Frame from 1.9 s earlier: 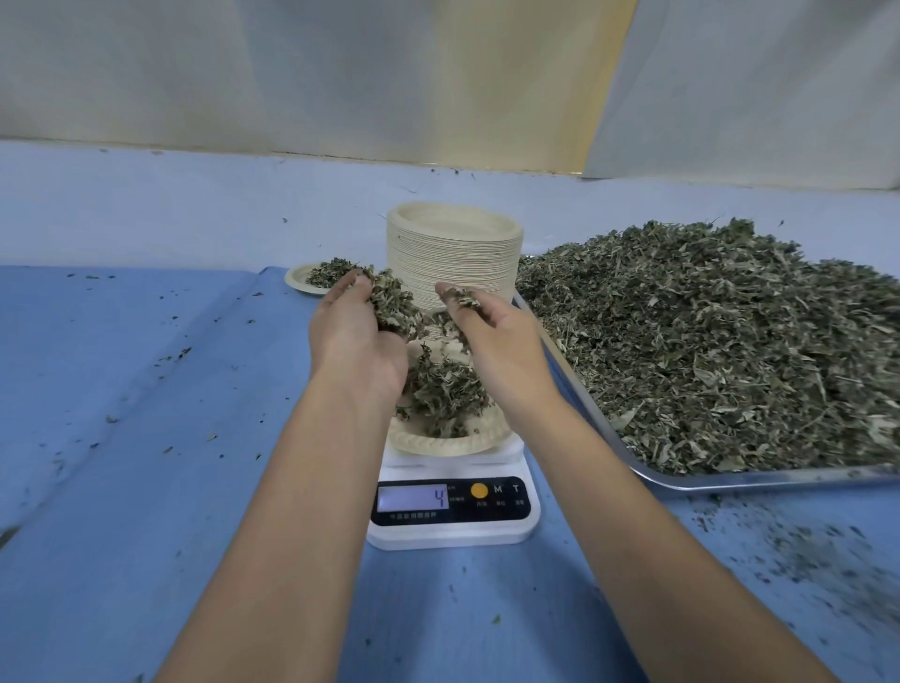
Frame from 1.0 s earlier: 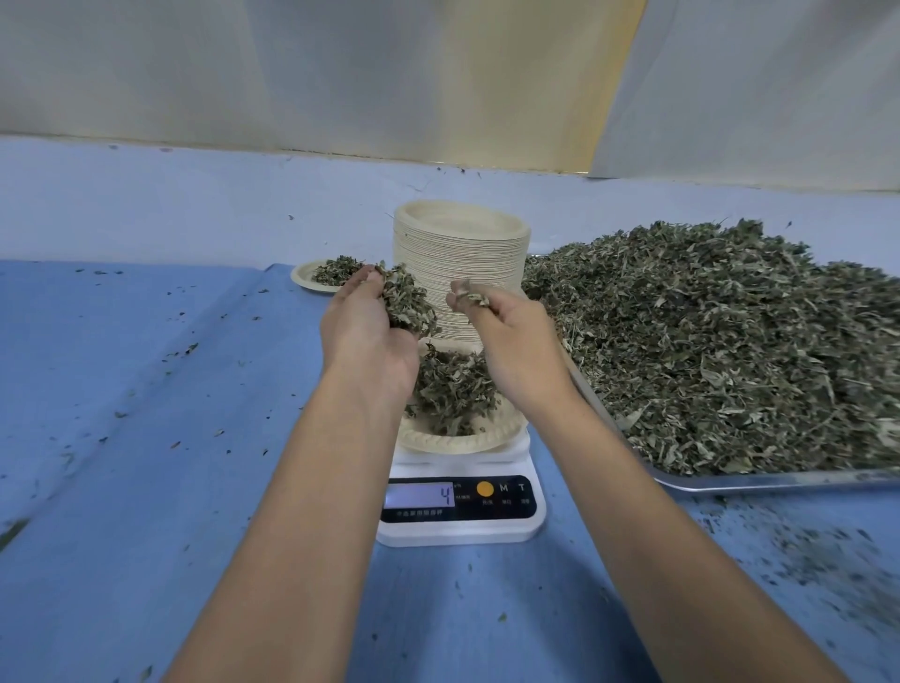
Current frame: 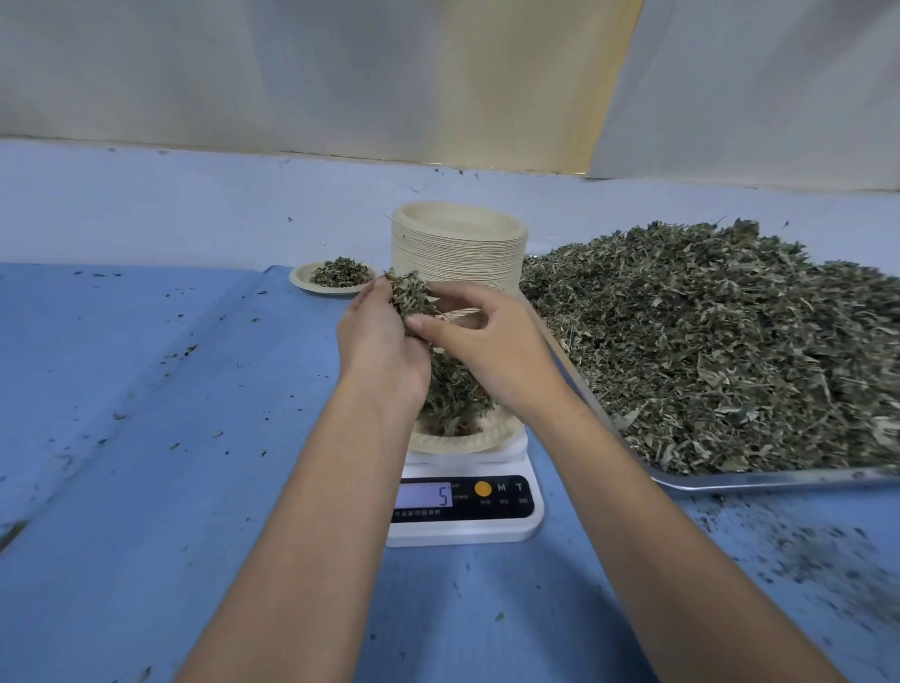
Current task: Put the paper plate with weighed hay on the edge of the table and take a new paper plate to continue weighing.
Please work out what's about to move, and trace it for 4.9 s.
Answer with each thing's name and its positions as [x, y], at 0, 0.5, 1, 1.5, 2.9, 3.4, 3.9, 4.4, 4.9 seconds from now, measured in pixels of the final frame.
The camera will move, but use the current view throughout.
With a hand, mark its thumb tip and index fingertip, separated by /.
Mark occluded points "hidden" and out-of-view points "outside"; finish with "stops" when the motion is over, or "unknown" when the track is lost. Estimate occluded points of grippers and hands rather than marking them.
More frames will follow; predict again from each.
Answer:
handful of dried hay: [411, 296] [418, 312] [399, 319] [376, 309] [379, 312] [417, 305] [413, 311] [408, 315] [388, 314]
left hand: [390, 283]/[398, 278] [414, 299]/[402, 283] [391, 302]/[396, 290] [364, 287]/[370, 281] [366, 291]/[375, 281] [413, 286]/[419, 279] [396, 293]/[400, 275] [391, 297]/[400, 284] [373, 296]/[385, 284]
right hand: [407, 316]/[416, 283] [417, 326]/[417, 312] [458, 300]/[456, 286] [459, 304]/[444, 299] [457, 312]/[441, 297] [411, 319]/[410, 293] [426, 307]/[430, 291] [436, 305]/[438, 287] [465, 317]/[442, 291]

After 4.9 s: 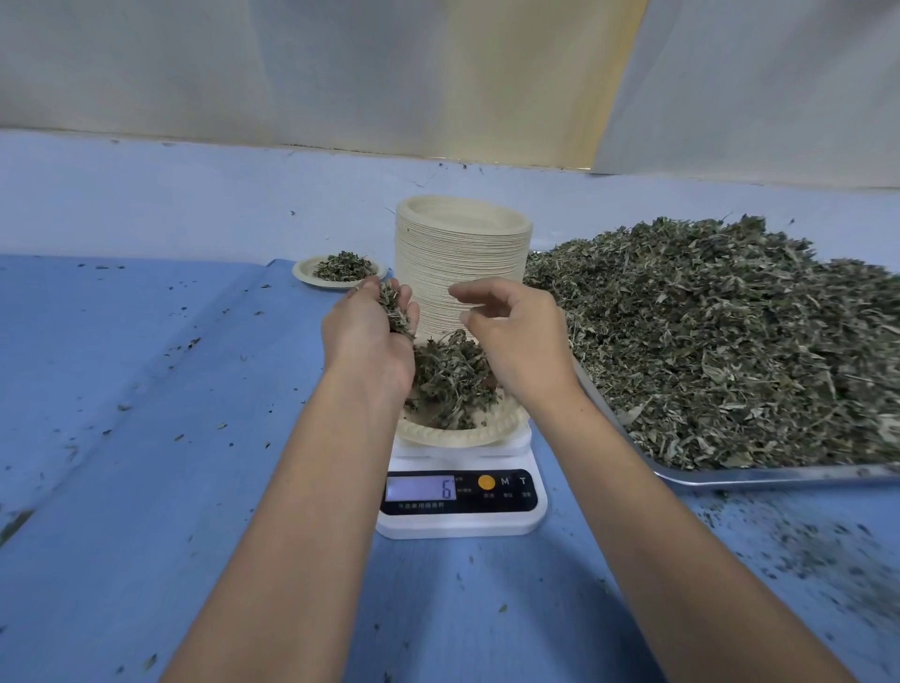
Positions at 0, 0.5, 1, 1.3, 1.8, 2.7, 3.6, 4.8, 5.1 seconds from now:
beige paper plate: [456, 397] [456, 397] [456, 397] [456, 397] [456, 397] [456, 397] [456, 397] [436, 376] [359, 350]
handful of dried hay: [392, 307] [417, 306] [382, 300] [377, 300] [394, 302] [580, 296] [602, 308] hidden hidden
left hand: [378, 289]/[390, 277] [417, 287]/[427, 272] [371, 289]/[381, 274] [365, 288]/[375, 276] [381, 291]/[393, 279] [573, 284]/[587, 265] [598, 292]/[620, 299] [358, 353]/[352, 327] [281, 339]/[263, 313]
right hand: [469, 310]/[448, 285] [414, 317]/[412, 295] [438, 293]/[442, 284] [437, 301]/[438, 302] [446, 297]/[441, 292] [590, 300]/[580, 280] [629, 320]/[614, 298] [508, 332]/[493, 305] [447, 299]/[432, 275]

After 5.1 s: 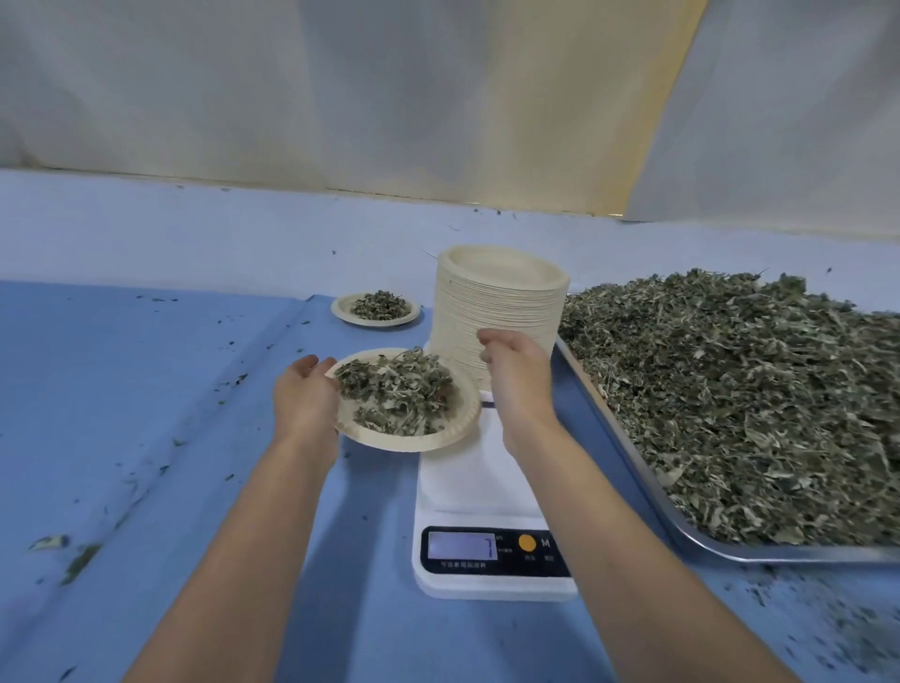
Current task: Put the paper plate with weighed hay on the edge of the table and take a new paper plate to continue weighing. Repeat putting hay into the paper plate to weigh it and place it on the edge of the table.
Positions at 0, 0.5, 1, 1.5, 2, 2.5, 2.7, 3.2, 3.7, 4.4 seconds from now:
beige paper plate: [402, 400] [335, 366] [352, 347] [352, 348] [357, 353] stops
beige paper plate: [503, 269] [503, 269] [503, 269] [503, 269] [503, 269] [503, 265] [504, 264] [479, 269] [486, 382] [484, 443]
left hand: [328, 385]/[311, 358] [294, 381]/[264, 361] [323, 342]/[302, 351] [318, 337]/[292, 336] [392, 303]/[416, 286] [419, 308]/[446, 292] [420, 312]/[447, 292] [424, 258]/[434, 282] [404, 361]/[430, 356] [371, 396]/[409, 414]
right hand: [489, 354]/[475, 329] [381, 361]/[368, 369] [365, 371]/[366, 384] [368, 363]/[370, 376] [501, 262]/[489, 246] [510, 282]/[497, 285] [516, 288]/[492, 282] [496, 327]/[477, 299] [560, 353]/[551, 326] [554, 401]/[536, 425]

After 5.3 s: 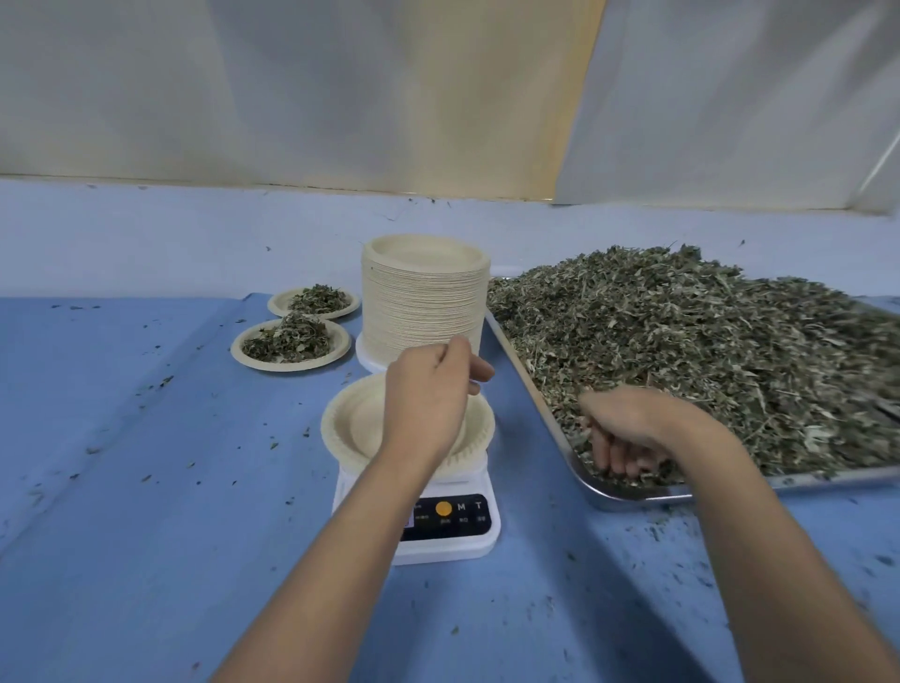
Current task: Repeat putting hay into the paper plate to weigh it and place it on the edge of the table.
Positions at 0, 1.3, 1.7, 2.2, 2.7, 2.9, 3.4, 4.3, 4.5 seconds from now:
clump of dried hay: hidden hidden [572, 354] [572, 355] [429, 359] [411, 384] [415, 395] [424, 428] [424, 428]
left hand: [456, 336]/[495, 372] [444, 327]/[490, 358] [440, 330]/[484, 361] [426, 341]/[478, 365] [290, 311]/[341, 306] [289, 313]/[337, 307] [295, 317]/[338, 313] [376, 318]/[405, 314] [379, 325]/[391, 324]
right hand: [580, 402]/[598, 466] [563, 391]/[548, 389] [572, 343]/[567, 327] [592, 331]/[595, 317] [426, 333]/[415, 313] [396, 368]/[377, 346] [397, 348]/[392, 326] [384, 352]/[371, 325] [385, 352]/[373, 326]

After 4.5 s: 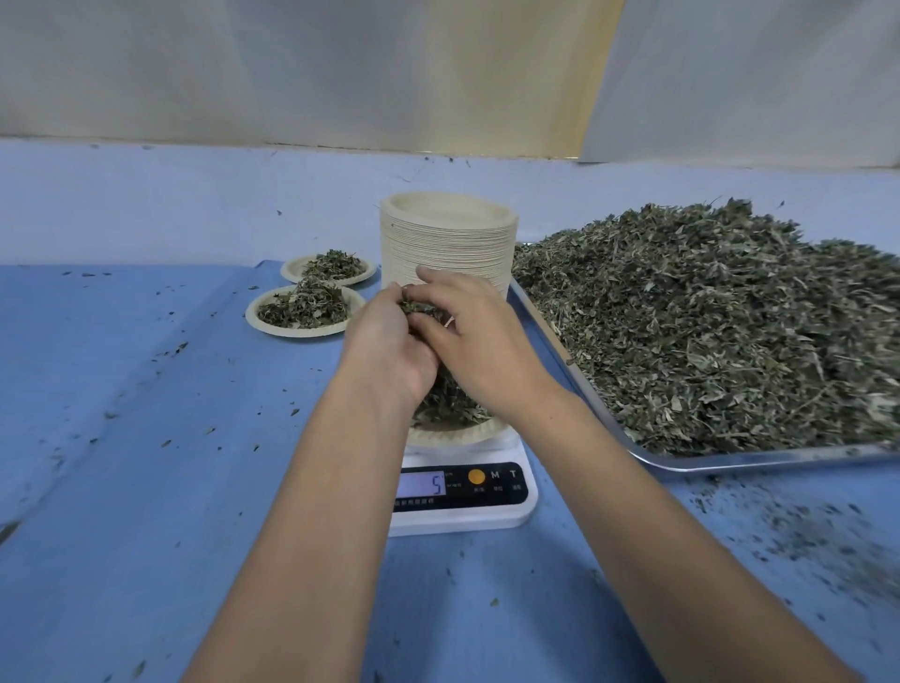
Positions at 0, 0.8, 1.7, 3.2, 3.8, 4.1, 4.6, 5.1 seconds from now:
small tuft of dried hay: hidden hidden hidden hidden [614, 351] [541, 282] [452, 306] [396, 300]
left hand: [406, 282]/[418, 284] [365, 297]/[384, 285] [421, 285]/[443, 275] [480, 295]/[519, 292] [466, 292]/[505, 285] [434, 271]/[449, 265] [436, 263]/[459, 258] [372, 283]/[390, 273]
right hand: [414, 312]/[400, 284] [442, 292]/[438, 280] [432, 301]/[419, 288] [614, 391]/[613, 379] [607, 319]/[598, 319] [541, 262]/[541, 248] [445, 291]/[440, 269] [472, 285]/[477, 269]

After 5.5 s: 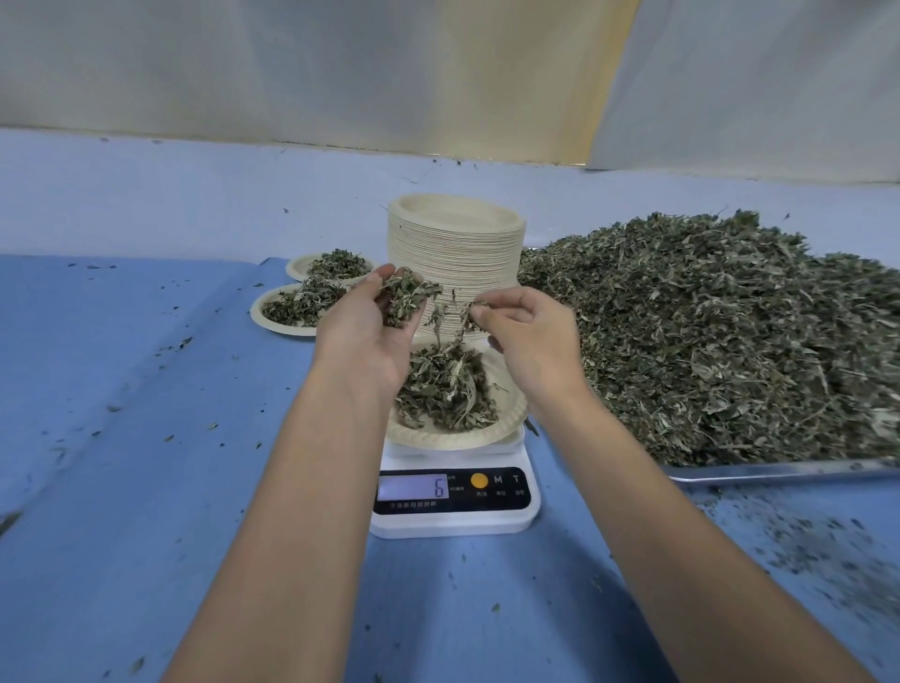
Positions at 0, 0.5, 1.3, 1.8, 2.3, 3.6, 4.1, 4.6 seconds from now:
small tuft of dried hay: [406, 296] [410, 281] [411, 284] [422, 311] [442, 323] [422, 308] [425, 313] [434, 322]
left hand: [386, 277]/[401, 269] [393, 261]/[408, 252] [389, 265]/[405, 257] [414, 280]/[433, 268] [438, 292]/[456, 280] [414, 286]/[434, 276] [418, 287]/[438, 278] [432, 295]/[454, 284]
right hand: [471, 307]/[475, 301] [489, 281]/[495, 273] [472, 292]/[468, 279] [432, 303]/[430, 273] [454, 301]/[443, 294] [491, 299]/[482, 284] [462, 303]/[450, 281] [436, 313]/[437, 302]

